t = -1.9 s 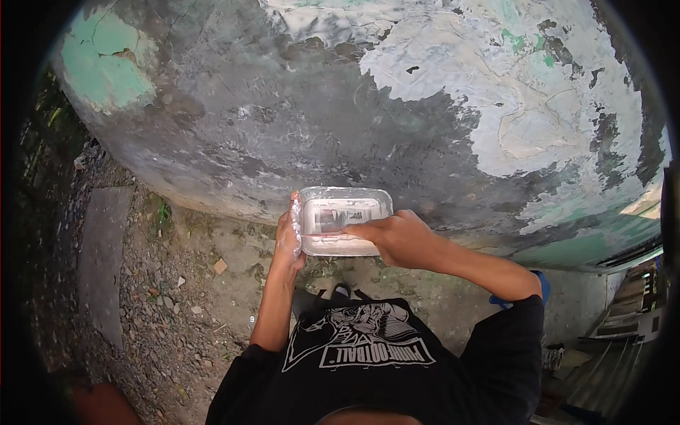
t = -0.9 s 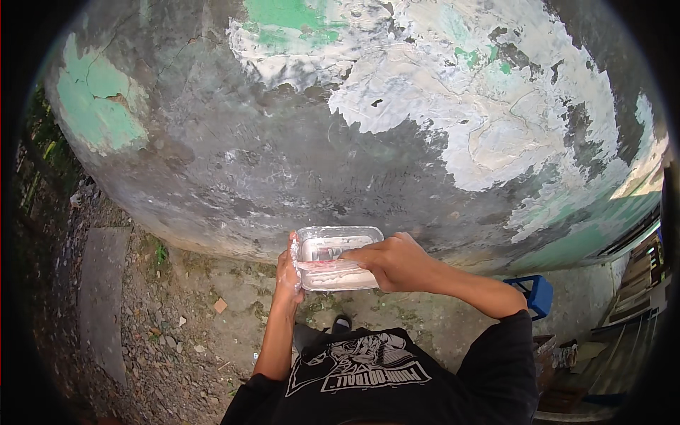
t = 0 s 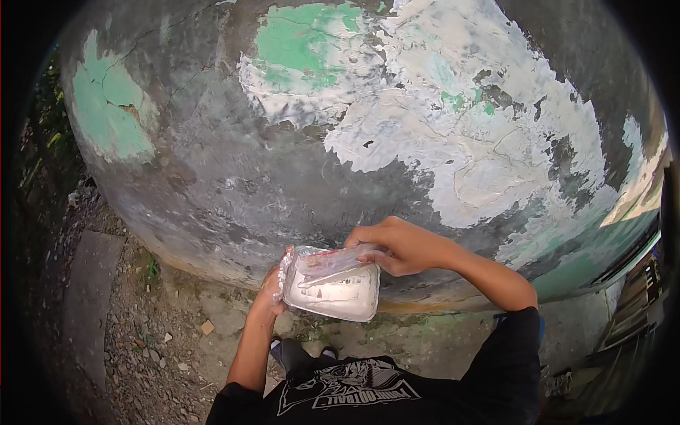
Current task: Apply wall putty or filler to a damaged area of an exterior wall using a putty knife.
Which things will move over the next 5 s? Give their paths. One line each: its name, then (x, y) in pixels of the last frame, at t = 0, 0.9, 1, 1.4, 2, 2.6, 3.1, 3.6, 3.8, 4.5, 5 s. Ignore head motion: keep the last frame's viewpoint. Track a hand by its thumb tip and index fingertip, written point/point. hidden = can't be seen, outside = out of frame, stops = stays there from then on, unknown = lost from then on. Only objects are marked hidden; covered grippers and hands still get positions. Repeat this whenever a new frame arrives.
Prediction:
clear plastic tub of white putty: (333, 285) (334, 236) (337, 237) (344, 243) (339, 248) (333, 257) (326, 262) stops
flat red plastic putty scraper: (336, 262) (354, 17) (361, 15) (403, 18) (387, 21) (386, 20) (344, 27) (412, 14) (363, 21) (373, 49) (442, 92)
left hand: (287, 249)/(309, 260) (295, 194)/(320, 207) (298, 196)/(323, 209) (308, 199)/(331, 213) (303, 209)/(326, 223) (299, 218)/(320, 231) (290, 224)/(311, 238) (291, 225)/(311, 236) (293, 220)/(313, 232) (298, 218)/(316, 232) (301, 221)/(318, 237)
right hand: (365, 261)/(344, 253) (377, 27)/(349, 30) (387, 29)/(359, 31) (428, 28)/(392, 21) (409, 34)/(391, 30) (407, 34)/(374, 27) (374, 32)/(349, 26) (431, 22)/(397, 7) (390, 24)/(363, 16) (388, 67)/(361, 53) (449, 106)/(426, 85)

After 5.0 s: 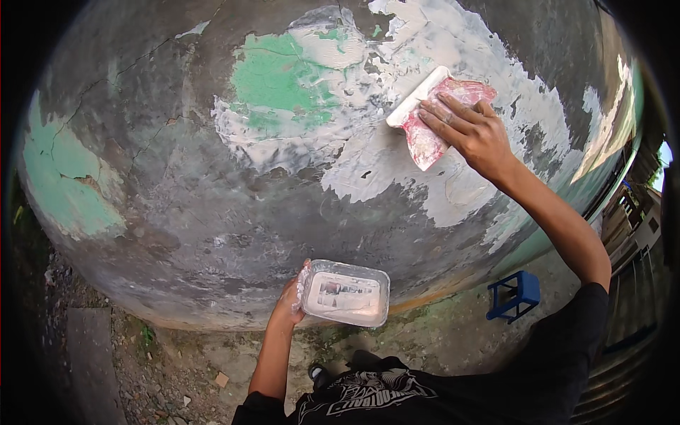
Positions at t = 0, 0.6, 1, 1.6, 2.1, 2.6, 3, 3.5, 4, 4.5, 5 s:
clear plastic tub of white putty: (344, 293) (339, 308) (332, 346) (325, 369) (303, 327) (268, 309) (264, 310) (257, 315) (254, 312) (249, 316) (249, 315)
flat red plastic putty scraper: (439, 114) (419, 132) (349, 337) (325, 375) (341, 275) (386, 84) (308, 82) (374, 92) (417, 107) (410, 71) (409, 62)
left hand: (306, 262)/(325, 271) (299, 282)/(319, 290) (287, 329)/(307, 330) (277, 351)/(297, 349) (255, 300)/(280, 302) (230, 275)/(253, 286) (231, 273)/(253, 287) (227, 278)/(248, 291) (222, 276)/(243, 288) (219, 281)/(241, 294) (218, 282)/(240, 293)
right hand: (446, 127)/(423, 109) (422, 147)/(400, 128) (372, 338)/(348, 321) (353, 377)/(326, 363) (354, 277)/(349, 254) (389, 104)/(404, 87) (310, 111)/(318, 86) (374, 114)/(393, 92) (428, 101)/(465, 108) (436, 49)/(428, 57) (454, 30)/(450, 57)

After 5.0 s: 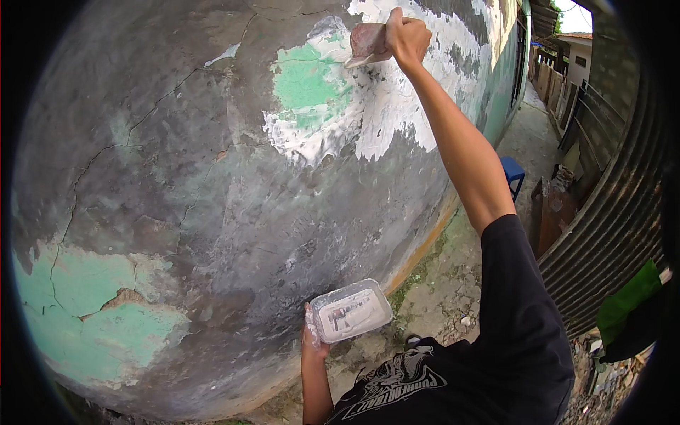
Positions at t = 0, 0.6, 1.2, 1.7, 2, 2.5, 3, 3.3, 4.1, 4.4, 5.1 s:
clear plastic tub of white putty: (351, 311) (348, 305) (354, 301) (350, 305) (352, 303) (358, 300) (379, 285) (384, 278) (394, 281) (395, 287) (397, 286)
flat red plastic putty scraper: (372, 44) (358, 18) (353, 38) (372, 36) (367, 50) (370, 49) (368, 55) (356, 25) (368, 20) (349, 51) (350, 71)
left hand: (306, 305)/(328, 301) (305, 309)/(323, 302) (312, 304)/(330, 298) (307, 309)/(325, 301) (309, 305)/(328, 300) (315, 302)/(333, 296) (338, 287)/(356, 281) (345, 281)/(362, 276) (355, 287)/(370, 281) (355, 296)/(369, 288) (356, 293)/(369, 288)
right hand: (398, 11)/(397, 30) outside/(395, 5) (396, 4)/(387, 17) (386, 33)/(390, 25) (380, 40)/(386, 24) (386, 36)/(383, 27) (385, 43)/(385, 32) (378, 13)/(382, 6) (384, 7)/(392, 2) (367, 41)/(369, 32) (362, 59)/(363, 45)

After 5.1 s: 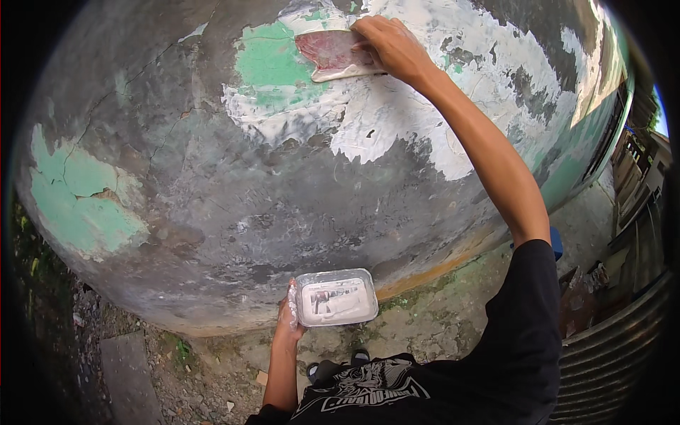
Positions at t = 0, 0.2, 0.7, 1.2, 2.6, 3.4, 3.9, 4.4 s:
clear plastic tub of white putty: (336, 297) (337, 299) (328, 298) (321, 297) (317, 296) (322, 280) (331, 275) (334, 244)
flat red plastic putty scraper: (340, 54) (342, 8) (317, 259) (314, 305) (300, 285) (302, 279) (313, 267) (335, 141)
left hand: (291, 281)/(311, 284) (292, 283)/(311, 285) (280, 283)/(301, 283) (269, 286)/(293, 286) (266, 288)/(290, 289) (272, 268)/(293, 267) (281, 258)/(302, 260) (278, 228)/(302, 230)
right hand: (360, 43)/(360, 27) outside (338, 245)/(336, 229) (338, 295)/(332, 283) (333, 281)/(317, 273) (329, 273)/(320, 263) (335, 261)/(329, 253) (364, 141)/(360, 124)

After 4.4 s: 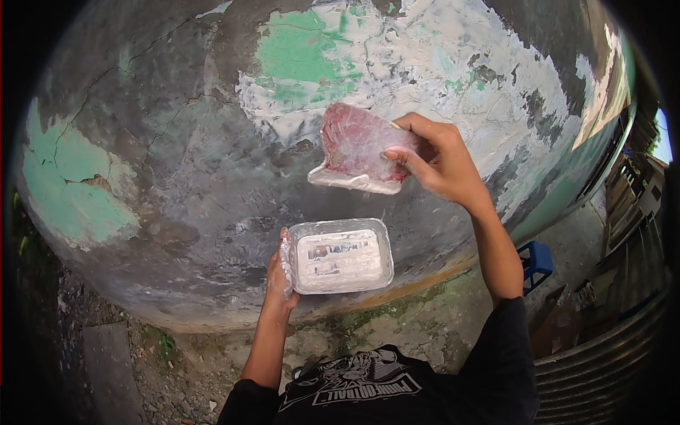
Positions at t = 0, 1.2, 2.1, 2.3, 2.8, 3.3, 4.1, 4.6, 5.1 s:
clear plastic tub of white putty: (340, 256) (343, 274) (345, 286) (345, 286) (339, 290) (317, 300) (293, 316) (300, 313) (324, 297)
flat red plastic putty scraper: (361, 150) (348, 15) (342, 2) outside (327, 11) outside outside (422, 4) (384, 29)
left hand: (283, 235)/(307, 238) (288, 254)/(313, 258) (290, 265)/(315, 268) (289, 266)/(313, 270) (284, 269)/(309, 274) (264, 279)/(289, 281) (237, 298)/(263, 299) (245, 297)/(269, 298) (270, 280)/(294, 280)
right hand: (392, 153)/(390, 135) (388, 9)/outside outside outside outside outside outside (435, 11)/(451, 9) (410, 35)/(419, 28)

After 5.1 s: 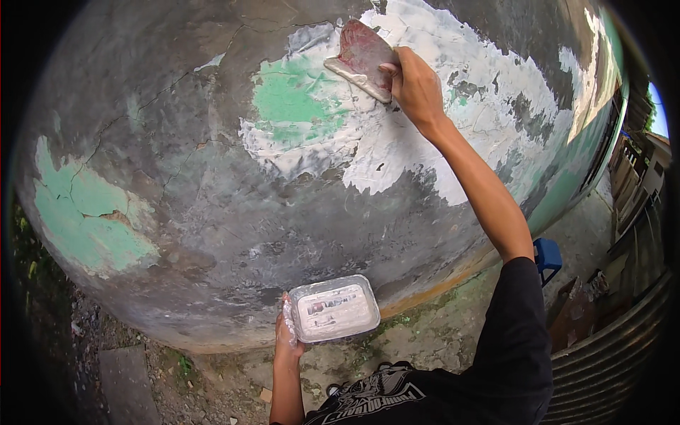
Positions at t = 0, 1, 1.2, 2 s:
flat red plastic putty scraper: (363, 62) (375, 26) (334, 33) (369, 3)
left hand: (283, 297)/(305, 296) (296, 289)/(317, 290) (297, 290)/(317, 291) (291, 300)/(312, 300)
right hand: (388, 64)/(395, 56) outside (364, 31)/(365, 17) outside

